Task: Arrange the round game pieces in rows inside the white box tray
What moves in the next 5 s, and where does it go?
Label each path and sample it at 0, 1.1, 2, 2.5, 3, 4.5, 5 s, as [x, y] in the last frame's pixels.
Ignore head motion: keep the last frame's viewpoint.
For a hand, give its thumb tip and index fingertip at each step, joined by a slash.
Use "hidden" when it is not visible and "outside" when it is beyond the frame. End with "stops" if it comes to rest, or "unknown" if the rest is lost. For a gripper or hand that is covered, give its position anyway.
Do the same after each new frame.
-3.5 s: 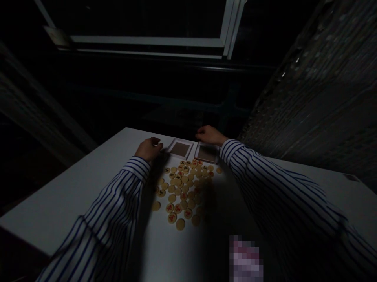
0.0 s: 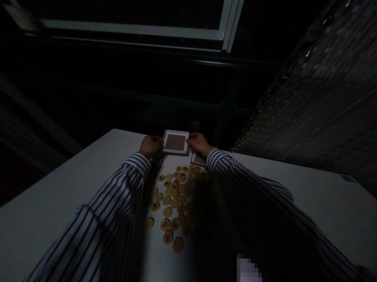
white box tray with brown bottom: [176, 142] [179, 140] [185, 140] [193, 140] [201, 145] [250, 169] [264, 180]
right hand: [187, 141]/[188, 136] [192, 137]/[191, 133] [200, 137]/[198, 133] [208, 138]/[206, 132] [218, 141]/[215, 134] [264, 168]/[258, 155] [280, 179]/[271, 166]

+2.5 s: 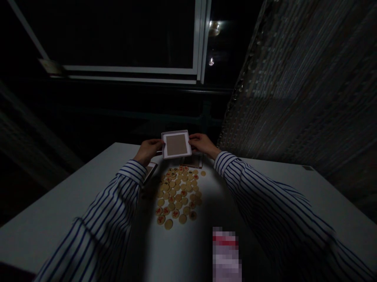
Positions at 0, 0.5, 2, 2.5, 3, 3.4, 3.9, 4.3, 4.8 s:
white box tray with brown bottom: [176, 144] [180, 146] [206, 156] [214, 161] [223, 168] [228, 175] [232, 182] [234, 186] [236, 191]
left hand: [166, 143]/[165, 142] [169, 144]/[169, 142] [194, 152]/[192, 147] [202, 157]/[201, 153] [211, 165]/[209, 159] [217, 173]/[214, 165] [219, 180]/[215, 172] [221, 185]/[217, 176] [223, 189]/[220, 180]
right hand: [189, 142]/[188, 138] [195, 144]/[194, 139] [223, 158]/[221, 151] [234, 164]/[230, 157] [242, 170]/[239, 163] [248, 177]/[243, 169] [252, 185]/[247, 176] [254, 189]/[248, 181] [256, 194]/[250, 186]

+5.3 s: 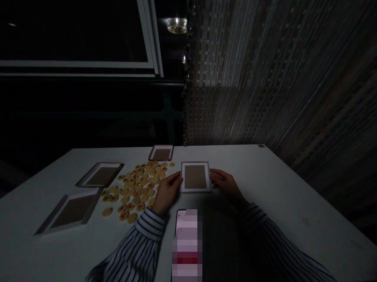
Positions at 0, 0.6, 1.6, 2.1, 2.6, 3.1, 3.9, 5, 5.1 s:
white box tray with brown bottom: [196, 177] [195, 180] [195, 183] stops
left hand: [182, 178]/[182, 172] [184, 181]/[184, 175] [183, 184]/[185, 179] stops
right hand: [211, 176]/[209, 171] [211, 179]/[208, 174] [211, 183]/[204, 176] [211, 183]/[206, 178] [212, 184]/[206, 181] [213, 184]/[207, 181] [212, 185]/[208, 181] stops

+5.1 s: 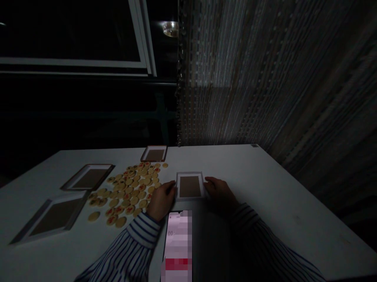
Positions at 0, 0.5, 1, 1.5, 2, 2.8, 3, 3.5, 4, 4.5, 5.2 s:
left hand: [176, 187]/[177, 181] [173, 184]/[173, 177] [159, 187]/[159, 180] [137, 194]/[139, 187] [129, 200]/[131, 193] [135, 200]/[139, 193] [138, 203]/[141, 195] [146, 209]/[146, 201] [148, 213]/[148, 202] stops
right hand: [206, 183]/[203, 179] [210, 180]/[206, 177] [211, 180]/[207, 176] [208, 183]/[203, 180] [201, 185]/[196, 181] [174, 183]/[171, 180] [168, 183]/[165, 181] [159, 188]/[156, 188] [158, 194]/[157, 194] [159, 197]/[158, 196] [158, 198]/[158, 198]

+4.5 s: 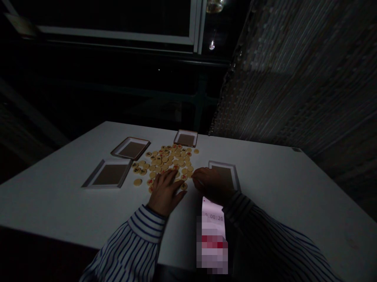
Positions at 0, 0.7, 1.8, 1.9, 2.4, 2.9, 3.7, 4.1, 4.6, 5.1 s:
round wooden game piece with dark character: [184, 186] [184, 186] [184, 186] [184, 185] [184, 183] [184, 179] [192, 176] [199, 176] [206, 176] [212, 174]
left hand: [184, 192]/[185, 182] [184, 191]/[185, 181] [184, 190]/[185, 182] [184, 189]/[185, 182] [184, 187]/[186, 179] [185, 185]/[185, 175] [193, 182]/[194, 172] [200, 182]/[201, 172] [208, 181]/[208, 173] [213, 180]/[214, 172]

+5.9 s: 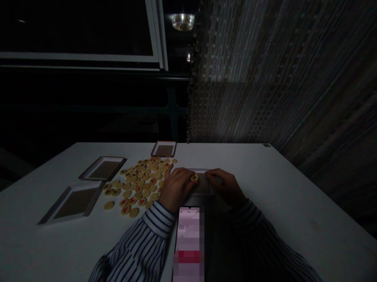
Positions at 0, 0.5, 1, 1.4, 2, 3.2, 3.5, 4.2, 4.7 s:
round wooden game piece with dark character: [194, 178] [198, 180] [199, 181] [200, 182] [201, 181] [207, 177] [211, 176] [210, 182] [208, 186]
left hand: [196, 182]/[196, 175] [198, 184]/[199, 177] [200, 186]/[201, 178] [201, 187]/[202, 178] [198, 180]/[200, 177] [187, 176]/[189, 173] [186, 179]/[186, 175] [186, 184]/[188, 178] [184, 186]/[186, 179]
right hand: [209, 176]/[205, 175] [206, 179]/[203, 177] [204, 180]/[202, 180] [204, 181]/[202, 180] [205, 179]/[202, 178] [208, 180]/[206, 174] [213, 179]/[210, 175] [211, 185]/[207, 183] [210, 190]/[207, 186]

